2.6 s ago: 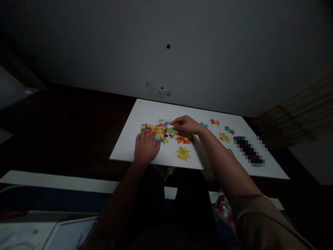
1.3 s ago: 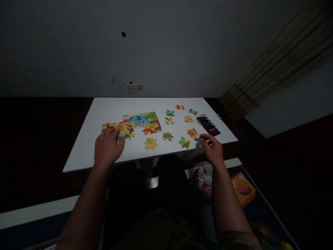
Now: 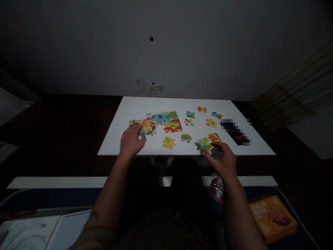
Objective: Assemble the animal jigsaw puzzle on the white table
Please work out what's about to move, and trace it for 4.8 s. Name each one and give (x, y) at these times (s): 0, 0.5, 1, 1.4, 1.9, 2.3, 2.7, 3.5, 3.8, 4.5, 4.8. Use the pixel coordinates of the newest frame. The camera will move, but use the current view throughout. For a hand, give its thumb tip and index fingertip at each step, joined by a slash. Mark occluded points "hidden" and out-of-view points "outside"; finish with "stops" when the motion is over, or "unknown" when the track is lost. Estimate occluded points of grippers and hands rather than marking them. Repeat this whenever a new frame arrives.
green and teal edge puzzle piece: (204, 144) (153, 140) (152, 137) stops
yellow-green puzzle piece: (169, 142) hidden hidden hidden hidden (168, 143) (167, 142) (157, 137) (157, 137) (161, 135) (161, 135)
left hand: (143, 135)/(144, 127) (144, 134)/(143, 130) (144, 134)/(143, 130) (143, 135)/(143, 130) (144, 135)/(143, 130) (150, 139)/(151, 131) stops
right hand: (206, 151)/(210, 144) (153, 145)/(156, 139) (152, 143)/(155, 137) (153, 140)/(156, 137) (152, 139)/(155, 138) (173, 145)/(173, 133) (169, 147)/(168, 135) (165, 136)/(158, 134) (162, 139)/(157, 136) (165, 139)/(161, 135) (207, 138)/(204, 129)

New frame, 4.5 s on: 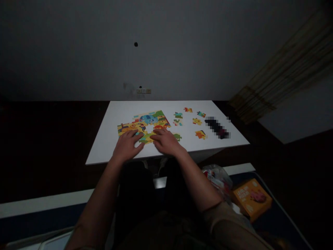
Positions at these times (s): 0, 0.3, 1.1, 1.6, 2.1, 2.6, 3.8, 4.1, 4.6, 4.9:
green tree corner puzzle piece: (177, 137) (177, 137) (177, 137) (177, 137) (177, 137) (177, 137) (177, 137) (177, 137) (177, 137) (183, 141)
orange and yellow corner puzzle piece: (201, 135) (198, 134) (187, 132) (170, 132) stops
right hand: (157, 141)/(152, 137) (195, 136)/(192, 128) (192, 131)/(191, 129) (173, 130)/(171, 128) (171, 129)/(171, 128) (170, 129)/(172, 129) (174, 138)/(170, 131) (176, 140)/(177, 128) (186, 146)/(188, 130) (186, 145)/(186, 132)

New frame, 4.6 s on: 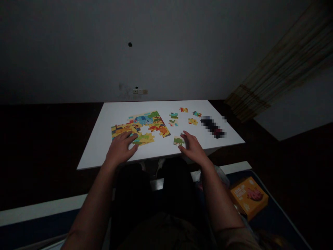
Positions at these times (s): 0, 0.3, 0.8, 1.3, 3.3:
yellow puzzle piece: (193, 122) (193, 122) (193, 122) (191, 123) (161, 133)
right hand: (181, 146)/(183, 131) (182, 146)/(181, 132) (186, 140)/(183, 131) (193, 125)/(193, 118) (162, 136)/(162, 133)

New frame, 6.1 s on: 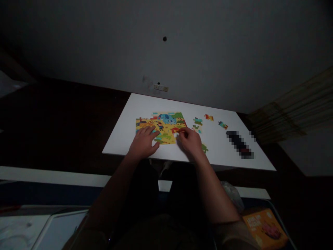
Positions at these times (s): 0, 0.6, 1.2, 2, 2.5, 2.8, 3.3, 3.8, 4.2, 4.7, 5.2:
green tree corner puzzle piece: (204, 149) (203, 147) (207, 149) (179, 139) (170, 136) (145, 115) (142, 116) hidden hidden hidden hidden
left hand: (158, 143)/(160, 133) (179, 140)/(176, 127) (179, 145)/(177, 131) (171, 141)/(174, 137) (171, 139)/(173, 132) (146, 113)/(147, 108) (142, 114)/(144, 112) unknown
right hand: (182, 134)/(179, 131) (203, 152)/(205, 141) (209, 148)/(211, 145) (182, 140)/(184, 138) (176, 136)/(175, 129) (197, 131)/(197, 127) (196, 133)/(196, 129) (206, 133)/(205, 126) (212, 130)/(211, 125) (198, 131)/(202, 125) (193, 131)/(197, 127)

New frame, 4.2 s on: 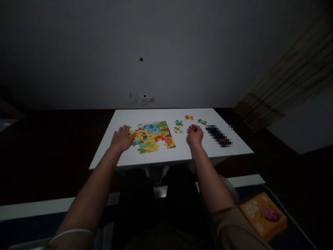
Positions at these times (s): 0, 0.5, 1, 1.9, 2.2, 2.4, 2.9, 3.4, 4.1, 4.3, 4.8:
pale multicolored puzzle piece: (178, 130) (178, 130) (175, 130) (134, 127) (134, 127) (135, 127) (137, 128) stops
teal and green corner puzzle piece: (179, 123) (179, 123) (179, 123) (179, 123) (179, 123) (179, 123) (179, 123) (179, 123) (181, 127) (178, 130) (164, 138)
left hand: (134, 134)/(129, 127) (134, 135)/(130, 127) (133, 135)/(130, 128) (133, 137)/(128, 128) (133, 136)/(128, 128) (132, 136)/(128, 128) (133, 136)/(134, 129) (134, 135)/(135, 129) (134, 136)/(136, 130) (134, 136)/(136, 131) (131, 135)/(133, 133)
right hand: (190, 129)/(190, 125) (178, 132)/(181, 126) (174, 133)/(178, 129) (136, 126)/(134, 123) (136, 126)/(133, 123) (136, 127)/(132, 125) (136, 127)/(136, 126) (183, 122)/(180, 116) (180, 131)/(182, 122) (179, 131)/(179, 126) (169, 138)/(169, 138)

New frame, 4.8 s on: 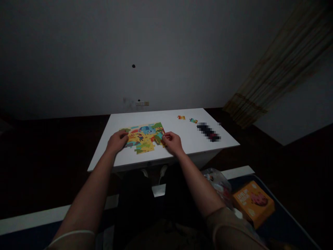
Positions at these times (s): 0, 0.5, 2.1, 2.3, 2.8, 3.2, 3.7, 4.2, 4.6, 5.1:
teal and green corner puzzle piece: (159, 138) (161, 140) (164, 135) (164, 135) (161, 140) (161, 140) (122, 154) (123, 153) (124, 152) (129, 150)
left hand: (127, 137)/(129, 134) (117, 132)/(122, 132) (108, 131)/(109, 131) (107, 135)/(109, 133) (151, 144)/(151, 139) (157, 143)/(155, 136) (120, 154)/(116, 152) (119, 156)/(118, 149) (129, 153)/(126, 150) (140, 159)/(137, 151)
right hand: (164, 137)/(164, 136) (165, 137)/(164, 136) (167, 136)/(168, 131) (167, 136)/(167, 132) (165, 137)/(165, 136) (164, 138)/(164, 136) (163, 139)/(163, 138) unknown

